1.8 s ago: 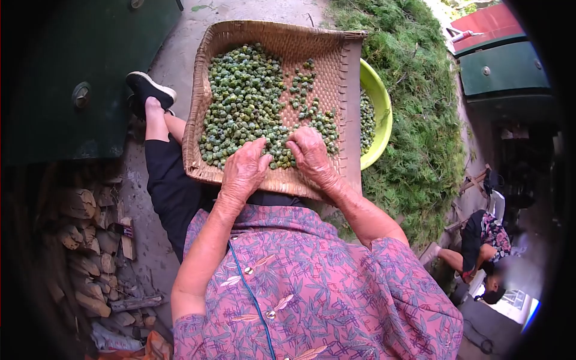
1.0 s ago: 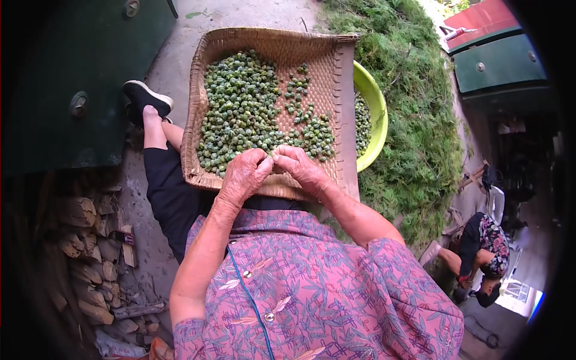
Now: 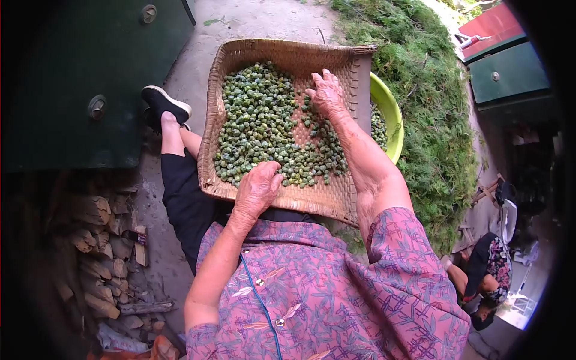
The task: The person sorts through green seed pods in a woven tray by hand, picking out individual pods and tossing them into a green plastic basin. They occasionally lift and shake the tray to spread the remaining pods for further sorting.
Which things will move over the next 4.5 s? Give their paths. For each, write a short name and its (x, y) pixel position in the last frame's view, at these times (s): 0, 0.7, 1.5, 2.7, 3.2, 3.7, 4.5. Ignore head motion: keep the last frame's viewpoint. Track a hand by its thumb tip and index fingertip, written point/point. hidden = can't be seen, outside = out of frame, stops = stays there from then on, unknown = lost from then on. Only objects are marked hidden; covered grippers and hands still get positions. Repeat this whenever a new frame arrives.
left hand: (279, 177)/(276, 168) (255, 166)/(258, 156) (201, 166)/(194, 139) (208, 176)/(197, 145) unknown
right hand: (308, 92)/(313, 78) (312, 187)/(309, 179) (344, 132)/(344, 128) (352, 154)/(349, 149) (308, 149)/(302, 144) (312, 156)/(306, 149) (307, 161)/(303, 154)

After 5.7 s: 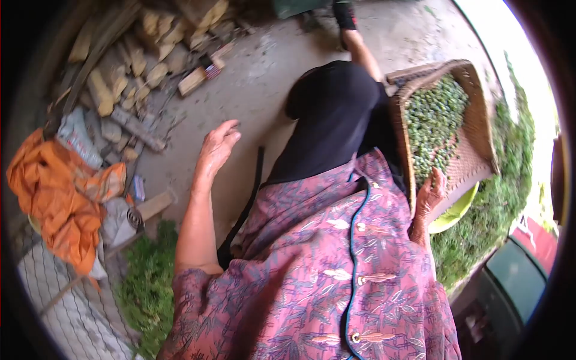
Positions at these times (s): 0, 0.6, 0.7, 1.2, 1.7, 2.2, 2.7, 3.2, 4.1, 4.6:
woven wicker tray of green seed pods: (443, 139) (449, 146) (454, 150) (448, 150) (441, 146) stops
left hand: (238, 134)/(235, 122) (452, 91)/(456, 80) (440, 106)/(447, 90) (422, 104)/(436, 84) (416, 98)/(437, 85) (405, 85)/(425, 74) (432, 137)/(442, 134) (418, 180)/(412, 172) (431, 177)/(446, 172) (427, 182)/(429, 177)
right hand: (431, 176)/(434, 168) (413, 209)/(426, 193) (416, 210)/(429, 196) (412, 202)/(426, 191) (430, 207)/(439, 206) (435, 193)/(442, 191) (438, 196)/(442, 193) (439, 194)/(441, 190) (435, 190)/(436, 183) (421, 192)/(427, 188)

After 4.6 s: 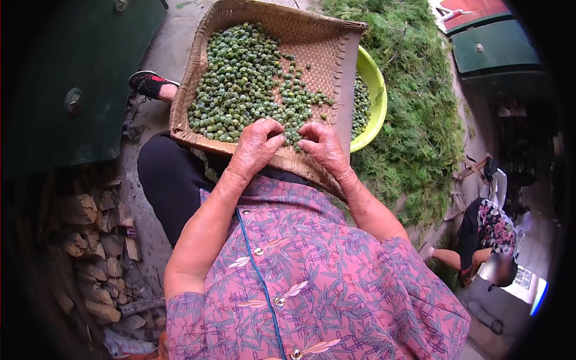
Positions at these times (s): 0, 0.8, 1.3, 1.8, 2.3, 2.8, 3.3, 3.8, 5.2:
left hand: (281, 139)/(280, 132) (280, 147)/(284, 138) (280, 146)/(284, 138) (246, 117)/(248, 111) (236, 116)/(234, 118) stops
right hand: (299, 143)/(300, 133) (330, 102)/(330, 93) (324, 100)/(322, 89) (353, 100)/(354, 95) (327, 99)/(327, 91) (323, 94)/(323, 89) (326, 91)/(324, 86) (365, 95)/(368, 95) (361, 105)/(360, 97)

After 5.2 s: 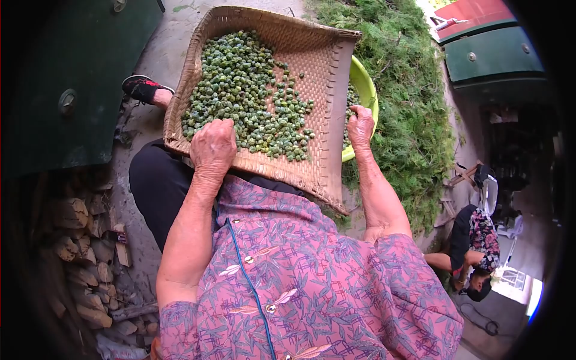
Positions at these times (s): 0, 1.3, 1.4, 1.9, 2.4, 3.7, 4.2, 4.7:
right hand: (353, 116)/(352, 107) (324, 75)/(321, 67) (310, 75)/(306, 68) (295, 66)/(295, 64) (281, 66)/(278, 65) (288, 80)/(287, 74) (309, 85)/(310, 82) (302, 91)/(304, 88)

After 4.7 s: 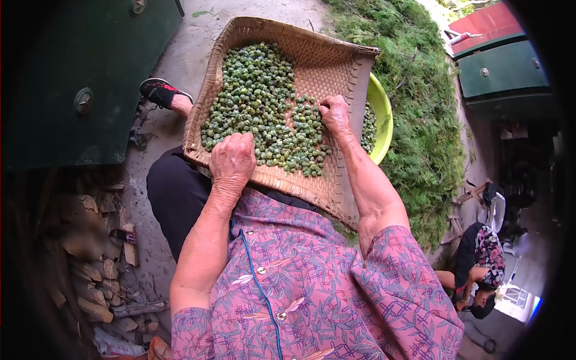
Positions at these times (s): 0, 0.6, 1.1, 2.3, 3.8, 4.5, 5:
left hand: (250, 144)/(247, 143) (249, 144)/(247, 141) (254, 142)/(252, 135) (254, 144)/(248, 147) (261, 149)/(255, 152) (259, 145)/(254, 149) (262, 149)/(258, 153)
right hand: (320, 107)/(322, 104) (316, 95)/(316, 92) (302, 100)/(296, 97) (257, 136)/(256, 126) (263, 142)/(263, 130) (262, 137)/(269, 128) (285, 138)/(288, 126)

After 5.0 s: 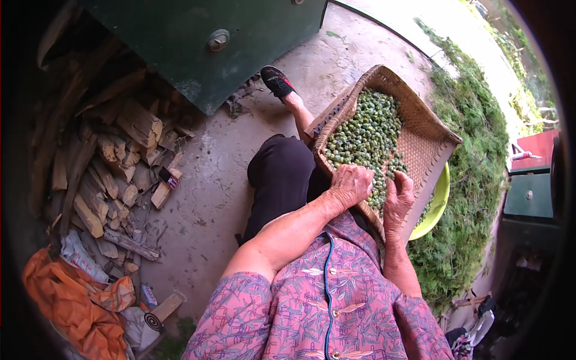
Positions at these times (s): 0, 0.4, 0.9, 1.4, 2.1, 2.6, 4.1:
right hand: (389, 181)/(396, 174) (431, 217)/(435, 209) (403, 157)/(402, 152) (403, 156)/(404, 152) (394, 152)/(396, 146) (419, 163)/(422, 160) (392, 158)/(392, 155)

